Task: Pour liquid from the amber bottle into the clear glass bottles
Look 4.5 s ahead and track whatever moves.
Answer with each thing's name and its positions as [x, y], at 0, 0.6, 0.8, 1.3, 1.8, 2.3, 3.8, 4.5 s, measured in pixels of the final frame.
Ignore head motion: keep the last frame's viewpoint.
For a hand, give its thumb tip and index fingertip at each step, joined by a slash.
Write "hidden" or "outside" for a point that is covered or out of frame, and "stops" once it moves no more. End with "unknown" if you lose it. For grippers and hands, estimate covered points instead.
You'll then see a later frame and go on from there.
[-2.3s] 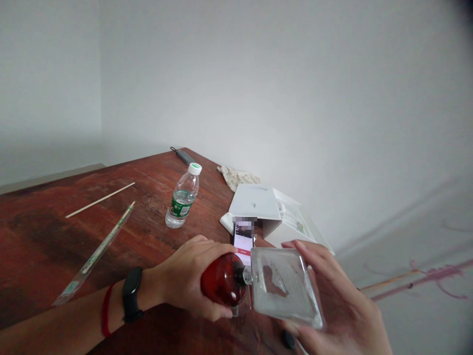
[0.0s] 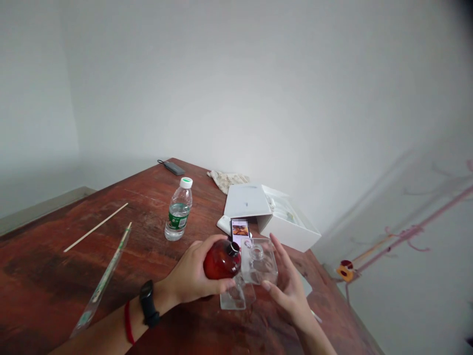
amber bottle: [222, 260] [209, 244] stops
clear square glass bottle: [259, 260] [281, 245] [283, 244] [282, 246] [279, 247] [276, 248] stops
left hand: [230, 284]/[228, 241] [220, 250]/[210, 224] [217, 246]/[207, 223] [216, 248]/[206, 224] stops
right hand: [264, 280]/[271, 237] [282, 252]/[292, 236] [286, 251]/[301, 238] [280, 252]/[291, 239] [274, 252]/[288, 243] [270, 253]/[283, 242] [265, 254]/[279, 240] [263, 253]/[279, 238]

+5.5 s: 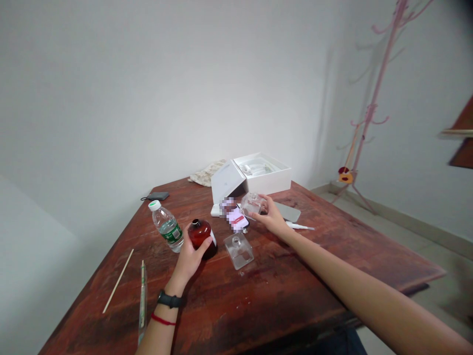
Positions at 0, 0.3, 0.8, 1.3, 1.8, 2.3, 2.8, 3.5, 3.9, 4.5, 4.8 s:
left hand: [208, 236]/[194, 223] [208, 236]/[194, 223] [208, 236]/[194, 223] [208, 236]/[194, 223] [208, 236]/[194, 223] [208, 236]/[194, 223] [208, 237]/[195, 223] [209, 240]/[197, 225] [210, 239]/[194, 222] [187, 233]/[187, 223] [184, 233]/[190, 232]

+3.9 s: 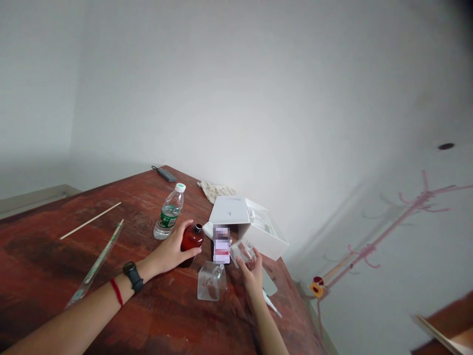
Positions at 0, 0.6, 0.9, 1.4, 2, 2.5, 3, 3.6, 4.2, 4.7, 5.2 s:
left hand: [198, 249]/[193, 223] [189, 229]/[192, 221] [189, 228]/[192, 231] [184, 230]/[183, 235] [183, 230]/[181, 237] [186, 228]/[175, 241] [188, 229]/[171, 242] [193, 233]/[175, 245] [197, 251]/[183, 278] [206, 267]/[186, 289] [207, 269]/[189, 287]

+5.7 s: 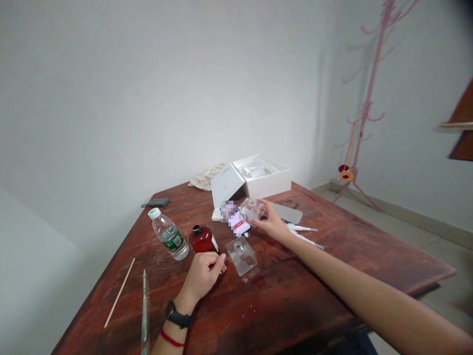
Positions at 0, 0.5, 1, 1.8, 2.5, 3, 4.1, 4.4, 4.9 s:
left hand: [224, 254]/[224, 279] [202, 247]/[207, 270] [194, 255]/[191, 286] [203, 270]/[204, 296] [197, 265]/[197, 288] [196, 267]/[199, 289] [204, 272]/[205, 294] [207, 275]/[208, 294] [202, 281]/[203, 297]

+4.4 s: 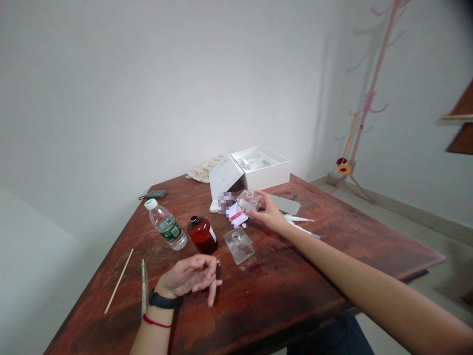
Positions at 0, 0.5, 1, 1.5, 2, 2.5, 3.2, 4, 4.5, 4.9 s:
left hand: [204, 264]/[205, 281] [200, 270]/[201, 285] [205, 271]/[206, 285] [195, 240]/[191, 254] [173, 226]/[177, 240] [192, 234]/[193, 246] [199, 236]/[200, 248] stops

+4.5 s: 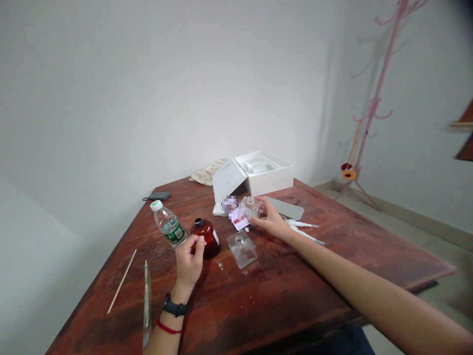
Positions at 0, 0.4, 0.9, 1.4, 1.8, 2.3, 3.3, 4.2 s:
clear square glass bottle: [251, 208] [251, 208] [247, 217] [243, 233] [242, 234] [246, 228] [260, 210] [255, 224]
left hand: [203, 238]/[205, 249] [203, 237]/[205, 250] [223, 252]/[222, 262] [240, 273]/[233, 269] [240, 273]/[241, 255] [237, 264]/[241, 253] [211, 249]/[203, 271] [212, 244]/[216, 263]
right hand: [247, 220]/[253, 200] [247, 220]/[253, 200] [248, 227]/[245, 207] [249, 242]/[240, 217] [251, 245]/[239, 219] [256, 238]/[243, 214] [266, 201]/[255, 199] [264, 218]/[249, 209]

